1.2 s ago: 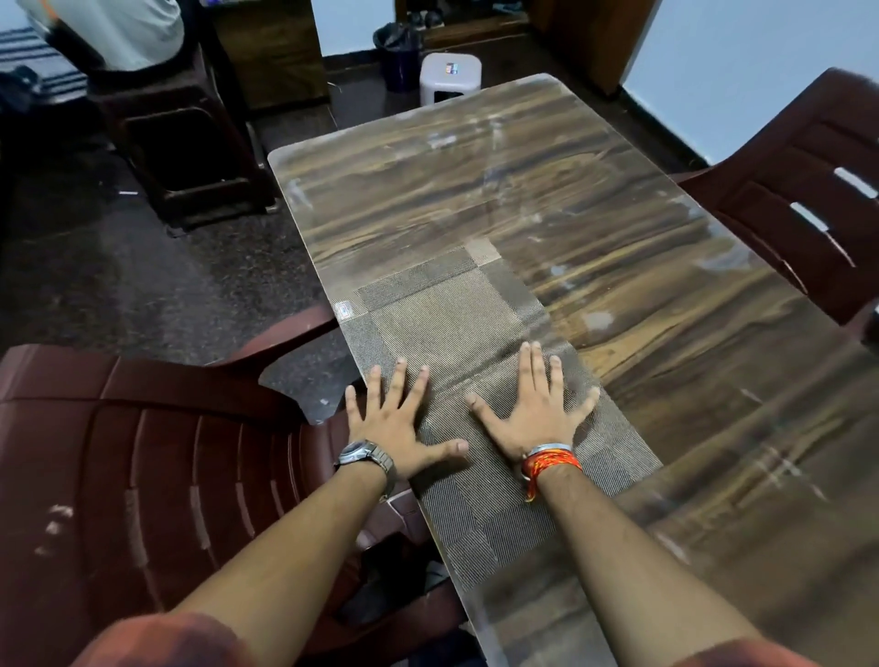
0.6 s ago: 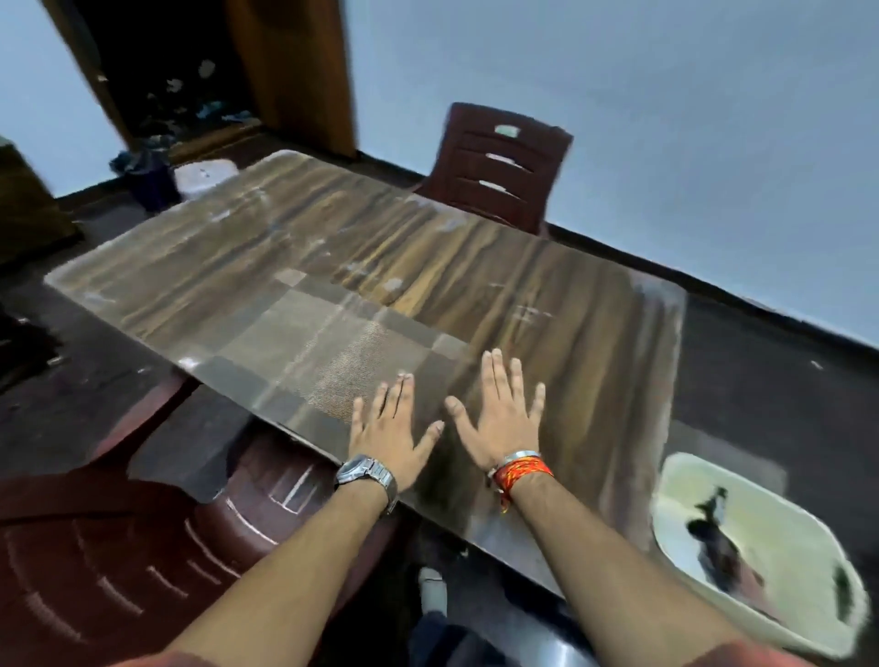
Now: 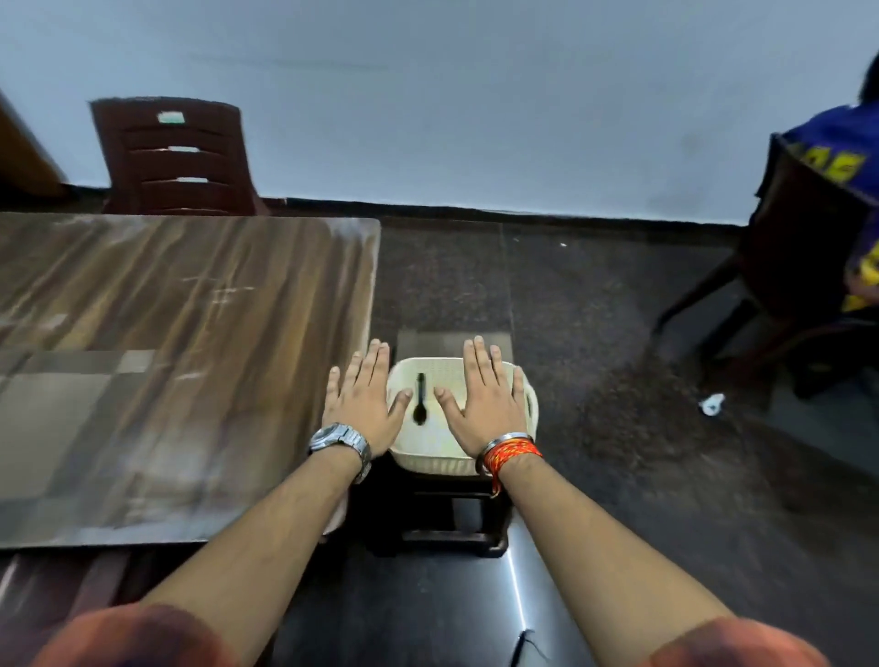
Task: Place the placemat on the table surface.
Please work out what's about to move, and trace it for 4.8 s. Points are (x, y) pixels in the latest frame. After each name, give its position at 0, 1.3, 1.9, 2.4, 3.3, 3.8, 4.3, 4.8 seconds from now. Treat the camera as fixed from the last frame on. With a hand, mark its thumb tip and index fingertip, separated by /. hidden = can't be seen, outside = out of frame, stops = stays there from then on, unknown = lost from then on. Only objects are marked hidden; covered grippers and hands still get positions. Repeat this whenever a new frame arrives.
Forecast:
grey-brown woven placemat: (450, 347) (450, 347) (458, 347) (451, 315) (342, 193) (248, 199) (116, 168) (122, 241)
left hand: (404, 384)/(379, 340) (490, 323)/(457, 321) (481, 327)/(444, 336) (477, 313)/(431, 310) (322, 158)/(316, 161) (225, 174)/(208, 167) (132, 142)/(114, 155) (156, 257)/(112, 277)
right hand: (442, 384)/(470, 340) (507, 320)/(489, 301) (489, 341)/(460, 328) (472, 297)/(455, 303) (330, 138)/(320, 146) (237, 140)/(222, 152) (146, 119)/(128, 123) (167, 215)/(149, 208)

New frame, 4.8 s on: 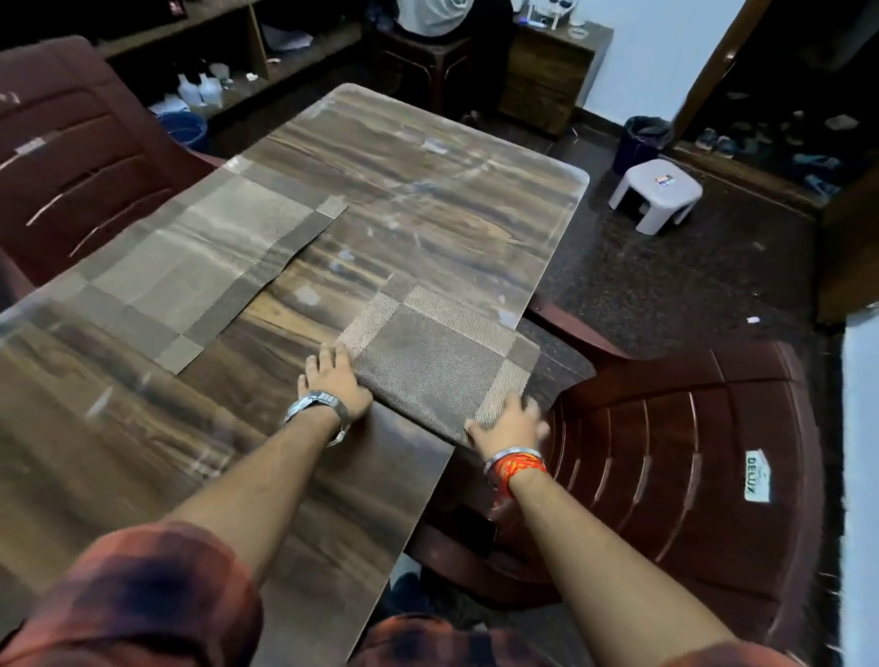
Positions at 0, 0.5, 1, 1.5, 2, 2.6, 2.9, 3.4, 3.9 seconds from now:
grey-brown woven placemat: (434, 360) (447, 331) (415, 319) (398, 355) (404, 355) (404, 346) stops
left hand: (362, 393)/(340, 344) (375, 344)/(361, 312) (325, 335)/(319, 320) (293, 320)/(296, 309) (440, 344)/(420, 316) (441, 337)/(418, 305) stops
right hand: (469, 421)/(506, 400) (512, 368)/(525, 347) (500, 390)/(484, 374) (433, 410)/(429, 377) (414, 395)/(444, 349) (421, 381)/(456, 328) stops

